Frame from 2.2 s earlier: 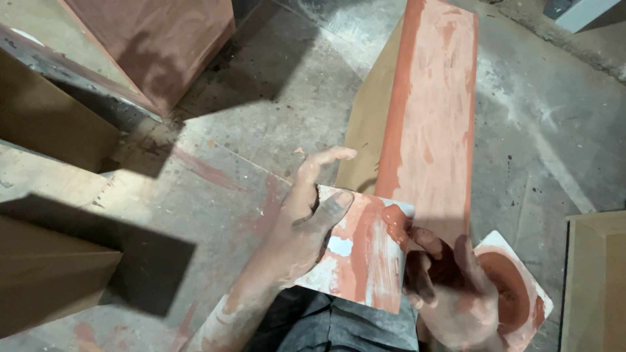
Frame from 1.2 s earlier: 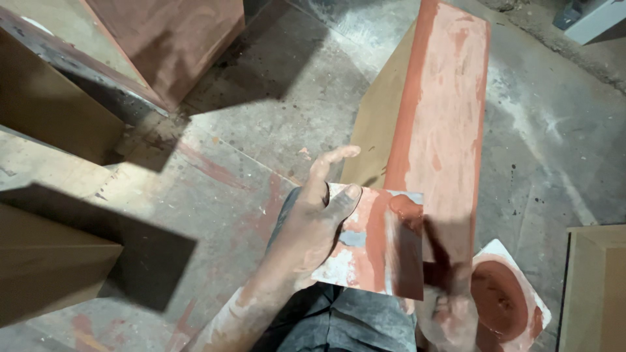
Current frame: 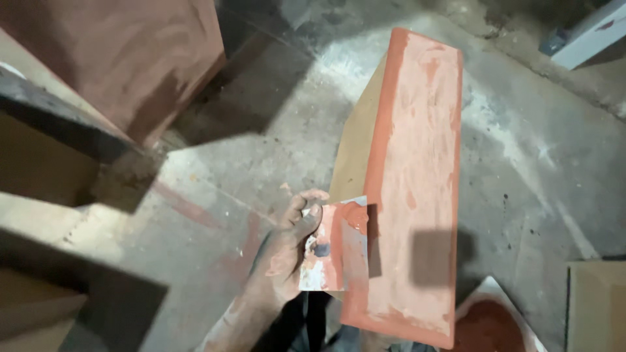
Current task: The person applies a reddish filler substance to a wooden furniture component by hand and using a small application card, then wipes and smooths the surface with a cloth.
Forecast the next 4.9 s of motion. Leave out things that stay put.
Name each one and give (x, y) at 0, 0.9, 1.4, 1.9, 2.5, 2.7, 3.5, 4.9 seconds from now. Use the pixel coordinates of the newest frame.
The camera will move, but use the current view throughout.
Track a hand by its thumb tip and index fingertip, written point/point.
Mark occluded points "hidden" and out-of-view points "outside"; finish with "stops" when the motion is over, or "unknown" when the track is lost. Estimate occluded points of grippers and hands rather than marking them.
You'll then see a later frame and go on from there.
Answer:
small filler application card: (335, 245) (362, 120) (354, 124) (360, 170) (366, 190) (367, 191) (459, 290) outside
wooden drawer with pale pink, red-edged front: (403, 186) (413, 31) outside outside outside outside stops
wooden drawer with brown bevelled front: (598, 308) (598, 308) (598, 308) (598, 308) (598, 308) (598, 308) (598, 308) outside
left hand: (317, 209)/(323, 199) (347, 95)/(350, 94) (345, 105)/(344, 103) (346, 161)/(344, 155) (355, 177)/(353, 174) (356, 180)/(355, 178) (436, 273)/(433, 270) outside
right hand: (394, 247)/(397, 227) (450, 58)/(455, 57) (446, 17)/(451, 18) (442, 22)/(446, 23) (425, 51)/(428, 52) (411, 110)/(412, 110) (445, 300)/(433, 297) outside

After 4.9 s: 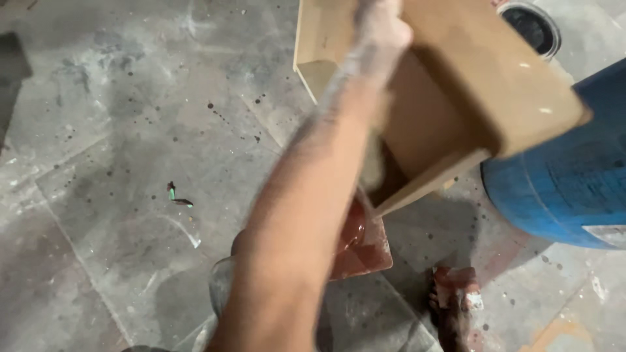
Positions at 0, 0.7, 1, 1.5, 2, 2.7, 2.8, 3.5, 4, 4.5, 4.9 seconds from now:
small filler application card: (455, 286) (426, 287) (413, 287) (362, 270) (346, 294) (373, 279) (338, 289) (336, 318) (333, 314) (377, 280) (327, 288)
wooden drawer with brown bevelled front: (430, 93) (11, 173) outside outside outside outside stops
left hand: (393, 39)/(407, 17) outside outside outside outside outside outside outside outside outside outside
right hand: (457, 281)/(450, 274) (417, 284)/(416, 270) (387, 303)/(387, 284) (366, 288)/(368, 274) (346, 308)/(340, 293) (368, 284)/(359, 273) (346, 297)/(337, 285) (344, 332)/(332, 320) (348, 303)/(340, 297) (379, 293)/(370, 282) (333, 293)/(340, 290)

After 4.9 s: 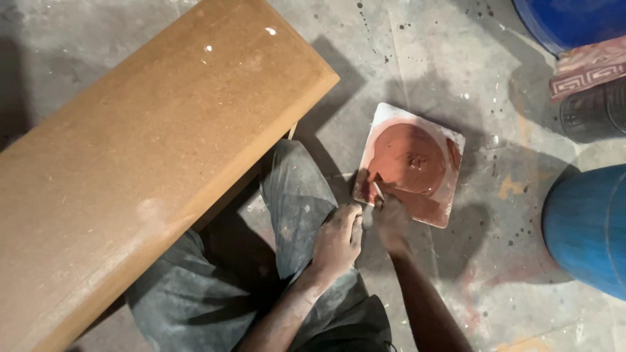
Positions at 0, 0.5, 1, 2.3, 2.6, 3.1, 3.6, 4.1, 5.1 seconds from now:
small filler application card: (379, 192) (399, 212) (415, 190) (426, 189) (412, 90) (243, 13) (226, 12) (192, 4) (275, 21)
wooden drawer with brown bevelled front: (152, 161) (152, 161) (152, 161) (152, 161) (152, 161) (70, 213) (89, 210) (94, 206) (81, 210)
left hand: (359, 219)/(359, 212) (357, 218)/(357, 211) (365, 239)/(368, 228) (340, 215)/(340, 197) (301, 214)/(301, 196) outside outside outside outside
right hand: (384, 197)/(388, 200) (400, 221)/(390, 205) (412, 204)/(406, 192) (424, 201)/(420, 194) (409, 115)/(400, 101) (267, 30)/(227, 23) (243, 11)/(207, 14) (223, 20)/(184, 14) (286, 48)/(261, 55)

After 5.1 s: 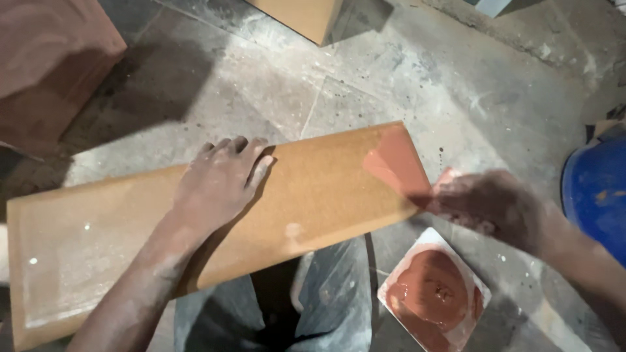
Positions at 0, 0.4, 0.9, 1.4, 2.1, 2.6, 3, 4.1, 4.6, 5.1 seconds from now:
small filler application card: (450, 196) (399, 197) (387, 173) (430, 189) (381, 184) (318, 220) (199, 286) (247, 221) (124, 293) (332, 238)
wooden drawer with brown bevelled front: (220, 220) (219, 214) (234, 211) (233, 204) (234, 209) (242, 206) (241, 198) (248, 193) (248, 191) (242, 199)
left hand: (267, 164)/(261, 147) (265, 160)/(260, 146) (267, 168)/(263, 151) (257, 164)/(254, 147) (33, 169)/(45, 168) (16, 170)/(37, 175) (3, 164)/(24, 170) outside/(27, 167) outside/(25, 166) outside/(16, 170)
right hand: (448, 213)/(427, 206) (416, 225)/(404, 197) (416, 178)/(389, 167) (443, 216)/(428, 187) (394, 198)/(371, 168) (361, 236)/(341, 212) (214, 321)/(204, 293) (250, 251)/(227, 228) (171, 312)/(129, 288) (336, 248)/(338, 248)

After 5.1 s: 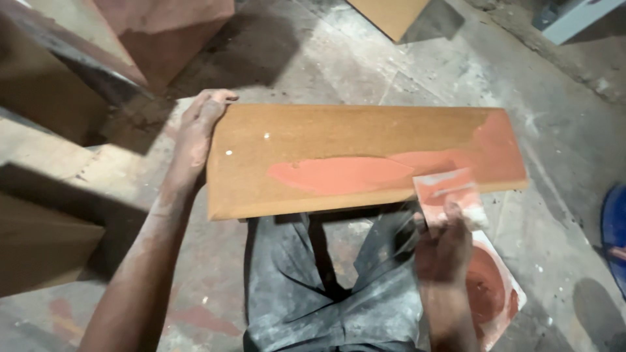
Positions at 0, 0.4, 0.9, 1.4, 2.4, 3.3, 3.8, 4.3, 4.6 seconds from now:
small filler application card: (449, 198) (486, 205) (401, 158) (264, 200) (229, 186) (239, 139) (207, 218) (262, 134) (259, 130)
left hand: (218, 100)/(235, 100) (216, 100)/(234, 102) (217, 98)/(234, 98) (220, 94)/(238, 95) (216, 88)/(243, 102) (198, 98)/(244, 104) (195, 103)/(236, 106) (203, 115)/(232, 109) (205, 126)/(238, 121)
right hand: (453, 207)/(453, 208) (497, 219)/(497, 205) (408, 174)/(391, 144) (297, 219)/(273, 199) (267, 212)/(243, 188) (256, 160)/(241, 147) (244, 231)/(226, 210) (281, 130)/(247, 122) (282, 137)/(251, 131)

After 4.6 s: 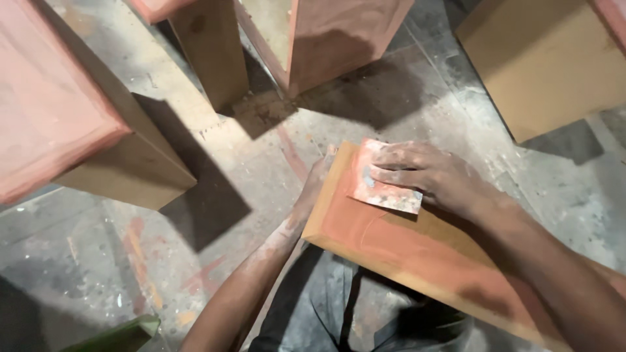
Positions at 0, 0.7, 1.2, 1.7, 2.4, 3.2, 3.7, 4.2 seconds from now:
small filler application card: (385, 178) (394, 177) (491, 212) (611, 294) (402, 247) (414, 249) (424, 215) (566, 240)
wooden drawer with brown bevelled front: (450, 246) (458, 245) (459, 237) (461, 239) (480, 236) (480, 239) (477, 234) (466, 233)
left hand: (334, 151)/(358, 156) (347, 151)/(374, 154) (335, 151)/(356, 156) (341, 150)/(358, 157) (359, 147)/(373, 151) (361, 144)/(373, 150) (354, 140)/(371, 156) (339, 104)/(352, 129)
right hand: (401, 192)/(380, 176) (410, 183)/(380, 180) (500, 232)/(476, 207) (610, 308)/(616, 290) (428, 274)/(417, 240) (427, 269)/(415, 241) (430, 240)/(416, 202) (572, 264)/(570, 238)

